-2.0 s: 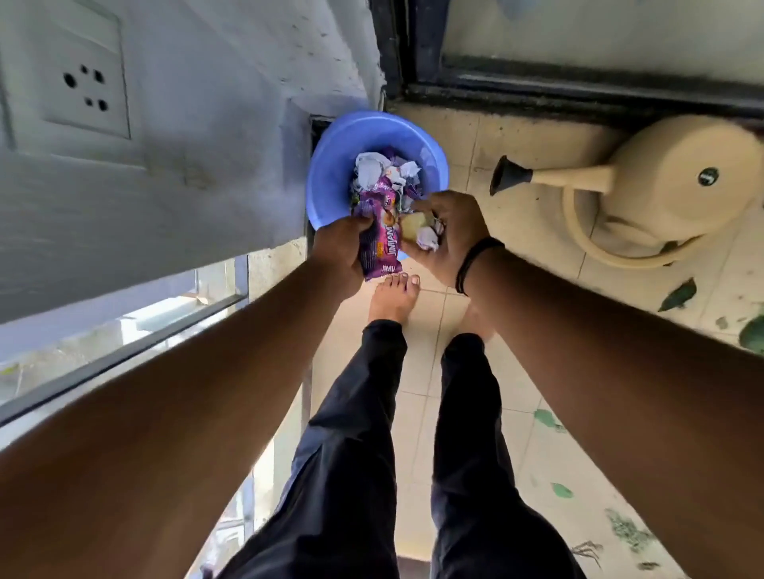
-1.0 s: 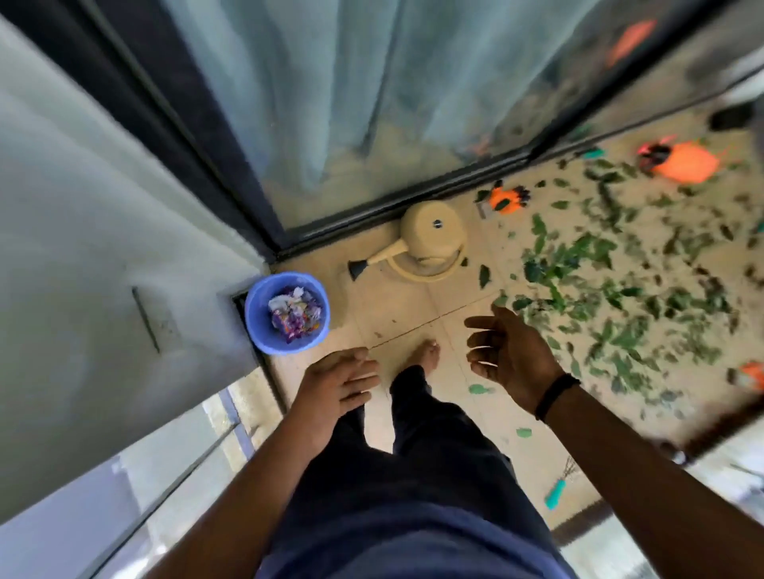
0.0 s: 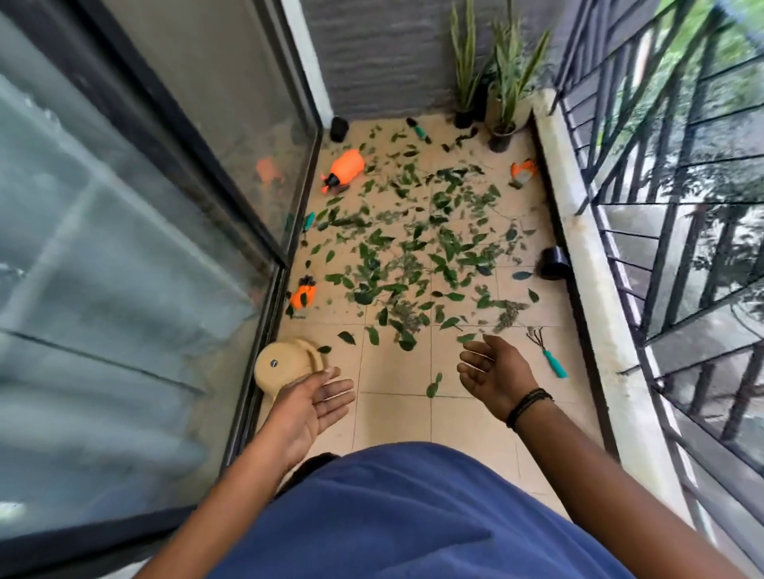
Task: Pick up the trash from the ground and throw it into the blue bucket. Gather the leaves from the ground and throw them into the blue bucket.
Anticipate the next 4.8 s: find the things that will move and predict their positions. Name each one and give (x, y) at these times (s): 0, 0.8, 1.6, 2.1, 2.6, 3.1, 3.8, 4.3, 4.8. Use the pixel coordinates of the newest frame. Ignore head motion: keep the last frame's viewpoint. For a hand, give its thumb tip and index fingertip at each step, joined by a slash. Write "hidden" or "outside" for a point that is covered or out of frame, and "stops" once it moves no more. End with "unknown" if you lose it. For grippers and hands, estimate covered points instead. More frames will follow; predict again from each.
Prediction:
pile of green and dried leaves: (418, 239) (418, 239) (418, 239) (410, 311) (408, 312) (408, 312) (408, 312) (408, 312) (401, 308)
left hand: (331, 372)/(342, 373) (392, 364)/(396, 357) (394, 392)/(374, 372) (408, 386)/(375, 356) (409, 384)/(375, 356) (409, 384)/(375, 356) (409, 385)/(376, 355) (409, 383)/(375, 353) (408, 387)/(377, 361)
right hand: (484, 337)/(466, 348) (455, 370)/(439, 379) (417, 414)/(415, 402) (440, 349)/(440, 334) (439, 376)/(439, 360) (464, 394)/(455, 378) (479, 351)/(502, 355) (405, 380)/(395, 368) (375, 360)/(363, 355)

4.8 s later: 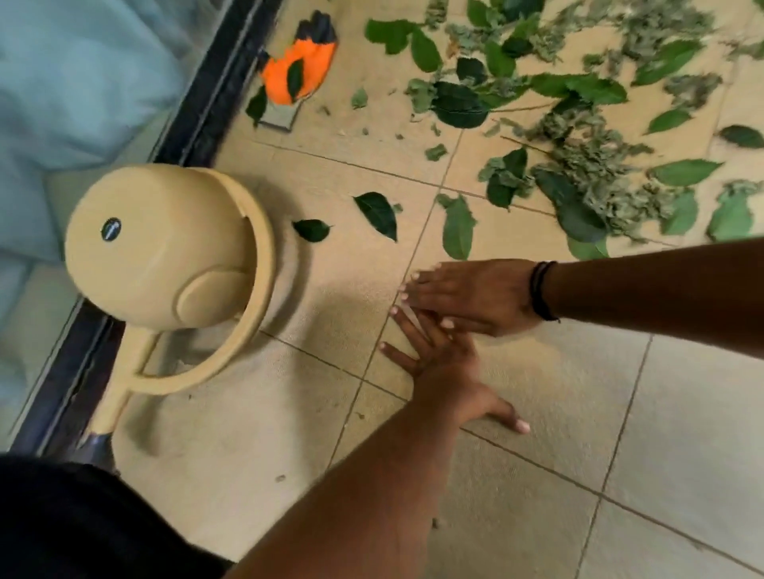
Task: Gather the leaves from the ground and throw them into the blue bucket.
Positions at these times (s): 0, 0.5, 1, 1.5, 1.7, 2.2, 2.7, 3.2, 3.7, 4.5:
pile of green and dried leaves: (591, 143) (586, 123) (622, 108) (614, 93) (614, 93) (528, 38) outside stops
dark green leaf: (295, 79) (295, 79) (295, 79) (295, 79) (295, 79) (295, 79) (295, 79) (295, 79) (291, 97) (382, 91)
dark green leaf: (257, 105) (257, 105) (257, 105) (257, 105) (257, 105) (257, 105) (257, 105) (257, 105) (257, 105) (245, 88)
left hand: (527, 427)/(446, 303) (408, 279)/(354, 262) (382, 156)/(340, 136) (387, 148)/(357, 117) (386, 148)/(360, 117) (387, 155)/(363, 131) (389, 158)/(365, 133) (419, 100)/(401, 81) (294, 75)/(275, 85) (249, 115)/(236, 120)
right hand: (440, 304)/(406, 275) (442, 237)/(451, 193) (493, 161)/(502, 120) (505, 153)/(509, 117) (509, 156)/(510, 122) (423, 158)/(416, 126) outside outside stops

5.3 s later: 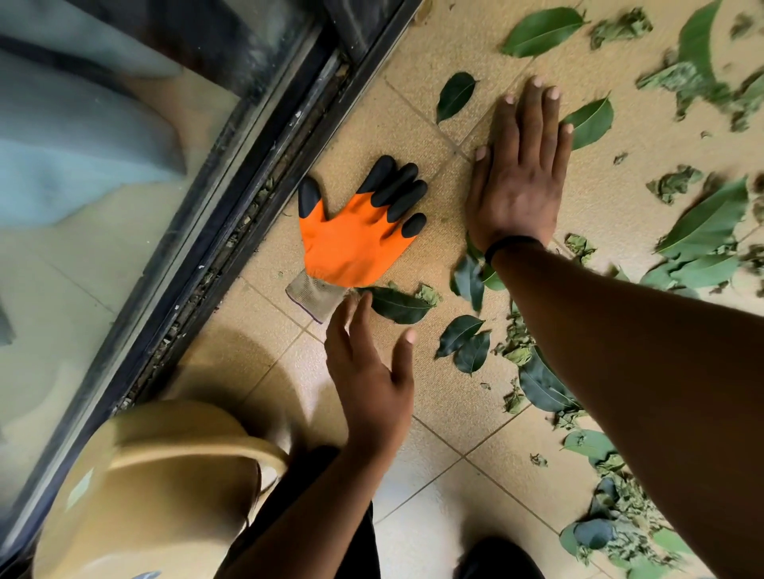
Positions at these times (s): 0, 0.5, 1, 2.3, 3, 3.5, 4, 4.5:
pile of green and dried leaves: (585, 424) (586, 415) (580, 424) (580, 424) (667, 404) (689, 379) (702, 391) (704, 380)
left hand: (409, 328)/(369, 296) (502, 365)/(469, 309) (475, 329)/(463, 249) (434, 294)/(418, 202) (444, 242)/(444, 186) (424, 279)/(457, 164) (414, 301)/(430, 150) (435, 306)/(468, 167)
right hand: (495, 144)/(524, 93) (495, 144)/(526, 94) (496, 142)/(525, 94) (496, 147)/(517, 104) (446, 361)/(469, 316) (443, 391)/(445, 346) (476, 293)/(485, 243) (467, 315)/(487, 266)

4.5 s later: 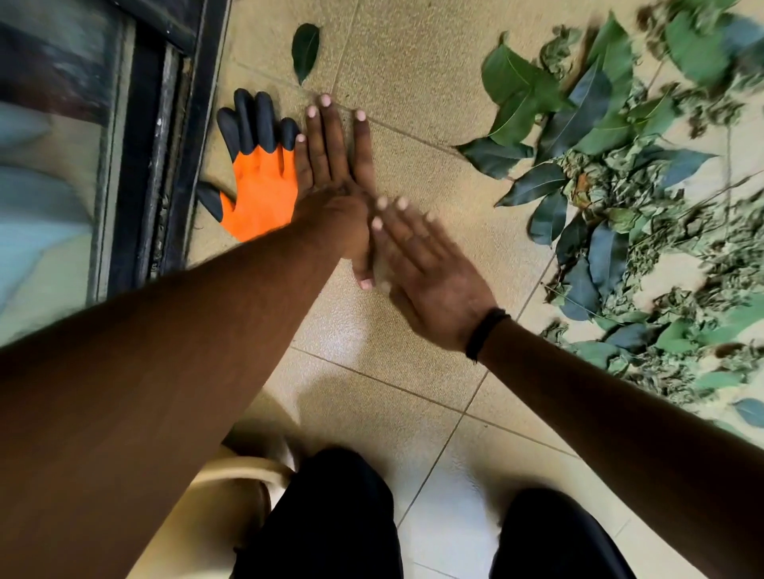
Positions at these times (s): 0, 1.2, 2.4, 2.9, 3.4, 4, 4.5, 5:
left hand: (375, 269)/(346, 117) (391, 235)/(316, 141) (371, 287)/(345, 109) (371, 287)/(337, 134) (356, 239)/(303, 120) (358, 249)/(345, 114) (376, 297)/(350, 118) (379, 317)/(393, 159)
right hand: (402, 265)/(401, 207) outside outside (270, 12)/outside (377, 143)/(383, 87) (390, 330)/(390, 277) (442, 377)/(458, 330) (451, 371)/(467, 328)

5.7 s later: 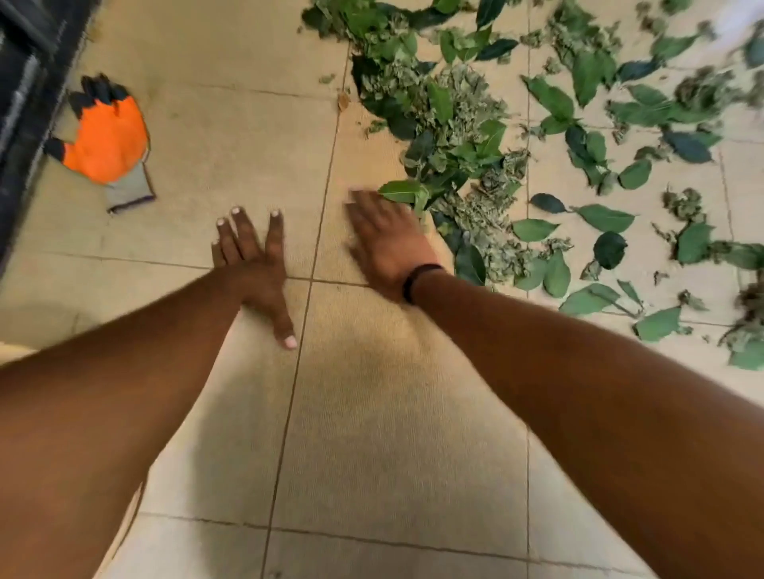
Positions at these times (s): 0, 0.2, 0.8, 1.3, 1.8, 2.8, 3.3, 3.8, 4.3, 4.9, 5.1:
pile of green and dried leaves: (472, 149) (471, 122) (498, 147) (505, 152) (523, 159) (523, 150) (540, 158) (549, 162) (536, 159) (565, 136) (568, 123)
left hand: (312, 341)/(271, 206) (326, 333)/(269, 208) (415, 438)/(369, 288) (469, 433)/(432, 289) (552, 450)/(494, 296) (574, 462)/(502, 297) (566, 459)/(500, 298) (552, 449)/(495, 293) (563, 436)/(485, 290) (630, 199)/(548, 174) (568, 219)/(499, 188)
right hand: (351, 242)/(353, 201) (453, 235)/(441, 194) (529, 292)/(525, 243) (611, 349)/(616, 306) (604, 322)/(602, 289) outside (763, 278)/outside (611, 304)/(696, 254) (626, 226)/(688, 199) (627, 226)/(691, 200) (629, 221)/(695, 199)

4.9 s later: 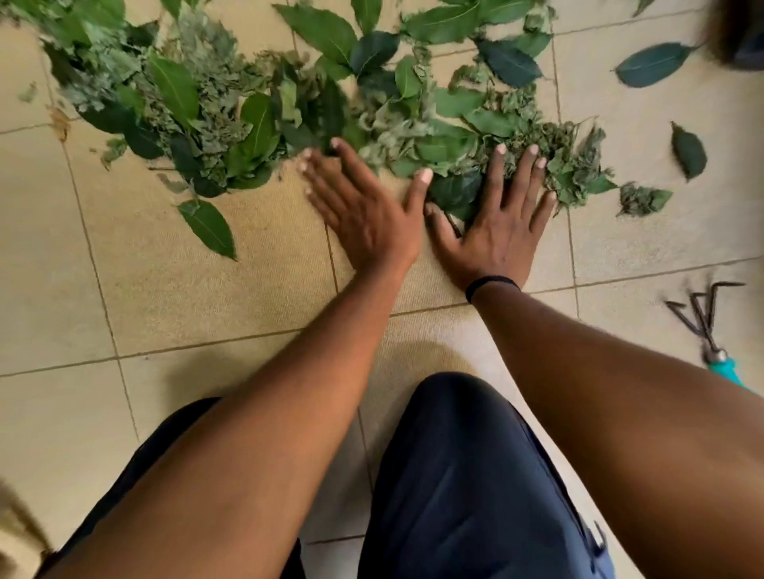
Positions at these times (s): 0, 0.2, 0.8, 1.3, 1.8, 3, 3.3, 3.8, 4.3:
pile of green and dried leaves: (328, 113) (322, 98) (366, 55) (372, 54) (372, 54) (372, 54) (366, 28) (325, 6) (252, 12)
left hand: (427, 178)/(339, 157) (358, 224)/(272, 205) (440, 227)/(401, 163) (388, 196)/(394, 119) (416, 237)/(269, 169) (428, 235)/(279, 169) (429, 232)/(273, 164) (423, 233)/(266, 165) (416, 228)/(268, 168)
right hand: (437, 205)/(508, 150) (434, 202)/(511, 149) (461, 198)/(521, 151) (477, 195)/(518, 154) (488, 190)/(532, 157) (661, 109)/(710, 117) (494, 24)/outside outside (387, 81)/(450, 58)

